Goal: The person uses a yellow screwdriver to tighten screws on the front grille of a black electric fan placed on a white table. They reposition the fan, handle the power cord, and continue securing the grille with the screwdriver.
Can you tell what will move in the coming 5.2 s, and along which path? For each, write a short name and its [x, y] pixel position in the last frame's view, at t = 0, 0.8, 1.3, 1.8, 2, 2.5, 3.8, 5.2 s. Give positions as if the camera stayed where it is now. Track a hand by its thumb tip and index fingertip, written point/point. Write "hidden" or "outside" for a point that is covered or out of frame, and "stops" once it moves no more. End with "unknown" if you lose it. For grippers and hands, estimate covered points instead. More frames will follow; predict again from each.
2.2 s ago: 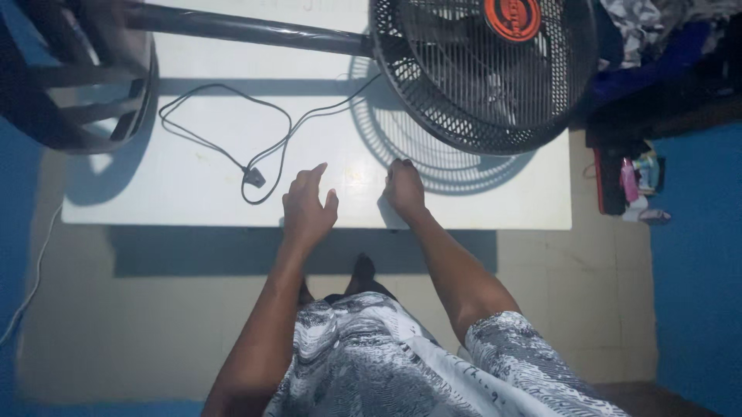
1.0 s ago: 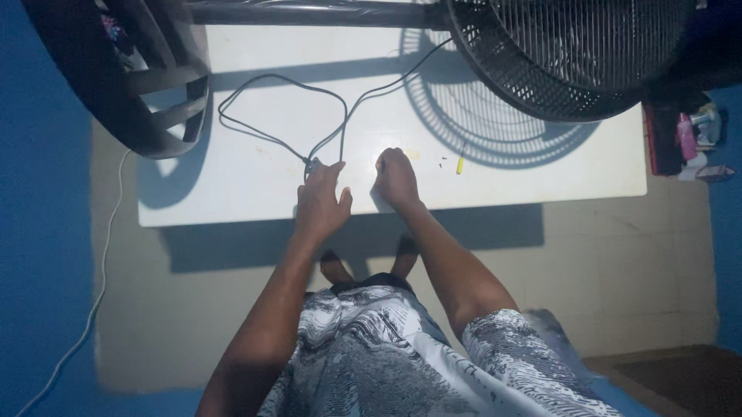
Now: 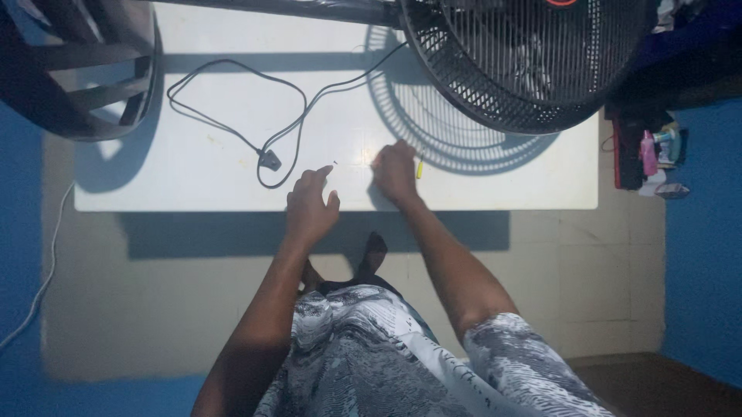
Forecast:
small yellow screwdriver: [420, 167] [420, 167] [420, 167] [420, 167] [420, 167] [420, 167] [333, 145] [328, 182]
left hand: [336, 195]/[330, 166] [330, 196]/[321, 168] [323, 200]/[312, 171] [322, 198]/[312, 171] [322, 198]/[313, 171] [322, 197]/[312, 170] [339, 134]/[346, 140] [323, 158]/[333, 159]
right hand: [374, 164]/[378, 163] [400, 169]/[408, 164] [340, 168]/[347, 167] [360, 165]/[363, 162] [357, 169]/[361, 164] [363, 172]/[361, 162] [342, 149]/[350, 147] [359, 185]/[367, 183]

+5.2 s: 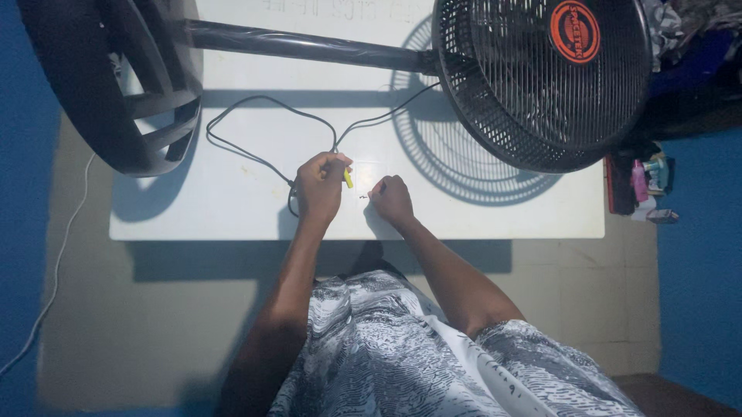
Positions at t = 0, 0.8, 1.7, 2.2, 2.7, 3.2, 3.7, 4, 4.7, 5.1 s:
small yellow screwdriver: [347, 176] [339, 175] hidden hidden [357, 48] [357, 46] [358, 44] [358, 44] [357, 43] [345, 42]
left hand: [341, 159]/[349, 161] [341, 150]/[346, 162] [361, 93]/[370, 103] [359, 45]/[366, 54] [378, 32]/[373, 46] [379, 34]/[368, 46] [379, 29]/[369, 41] [379, 30]/[369, 42] [377, 28]/[370, 39] [372, 21]/[363, 32]
right hand: [370, 193]/[378, 192] [365, 182]/[368, 180] [414, 108]/[418, 106] [409, 55]/[410, 57] [391, 35]/[393, 37] [383, 26]/[387, 21] [382, 33]/[383, 17] [380, 34]/[381, 17] [378, 28]/[379, 17] [385, 25]/[388, 25]

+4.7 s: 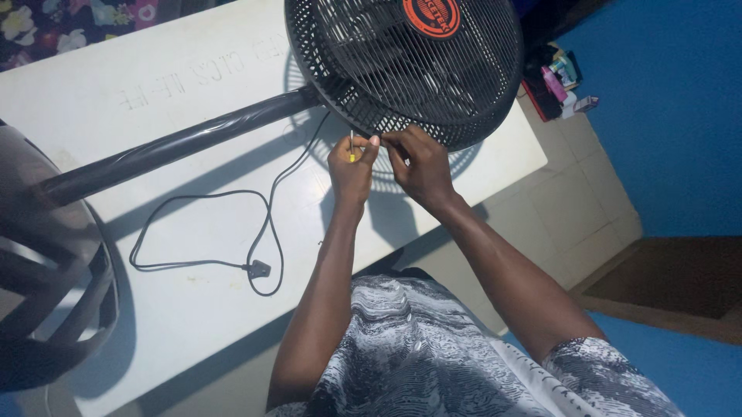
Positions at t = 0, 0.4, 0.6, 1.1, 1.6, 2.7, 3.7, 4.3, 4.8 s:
small yellow screwdriver: [351, 153] [344, 162] [364, 160] [369, 155] [367, 155] [345, 149] [344, 151] [372, 152] [434, 130]
left hand: [377, 138]/[372, 150] [373, 138]/[365, 150] [395, 143]/[390, 140] [396, 134]/[396, 139] [393, 137]/[395, 141] [372, 130]/[367, 139] [370, 133]/[365, 141] [346, 126]/[374, 119] [354, 132]/[369, 137]
right hand: [389, 146]/[386, 137] [395, 141]/[395, 136] [405, 144]/[400, 143] [406, 142]/[406, 139] [401, 142]/[401, 142] [395, 141]/[390, 133] [394, 145]/[385, 131] [388, 153]/[390, 149] [420, 127]/[418, 121]

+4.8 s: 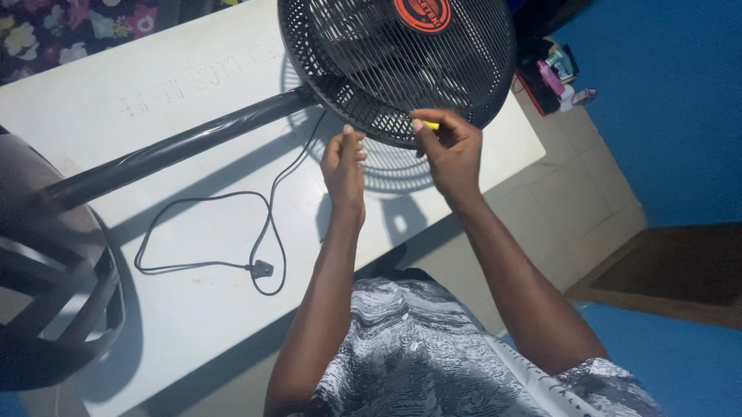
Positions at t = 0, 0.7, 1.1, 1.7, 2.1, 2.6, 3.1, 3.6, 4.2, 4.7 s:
small yellow screwdriver: [428, 125] [418, 122] [410, 122] [403, 124] [403, 124] [405, 125] [399, 123] stops
left hand: [349, 130]/[363, 135] [366, 129]/[368, 139] [367, 130]/[368, 139] [368, 131]/[367, 141] [368, 131]/[369, 141] [371, 131]/[369, 141] [372, 131]/[370, 141] [374, 133]/[371, 143] [378, 137]/[372, 143] [381, 139]/[373, 143]
right hand: [414, 123]/[411, 117] [408, 124]/[406, 121] [408, 128]/[406, 120] [403, 128]/[401, 122] stops

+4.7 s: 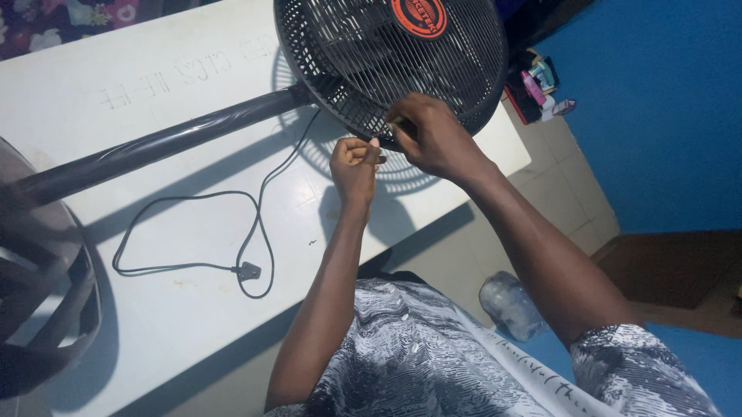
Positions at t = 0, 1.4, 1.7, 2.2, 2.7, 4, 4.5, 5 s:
left hand: [376, 140]/[369, 145] [378, 142]/[376, 130] [373, 150]/[351, 139] [375, 143]/[358, 138] [376, 143]/[361, 138] [375, 141]/[360, 137] [376, 141]/[360, 136] [361, 131]/[349, 132]

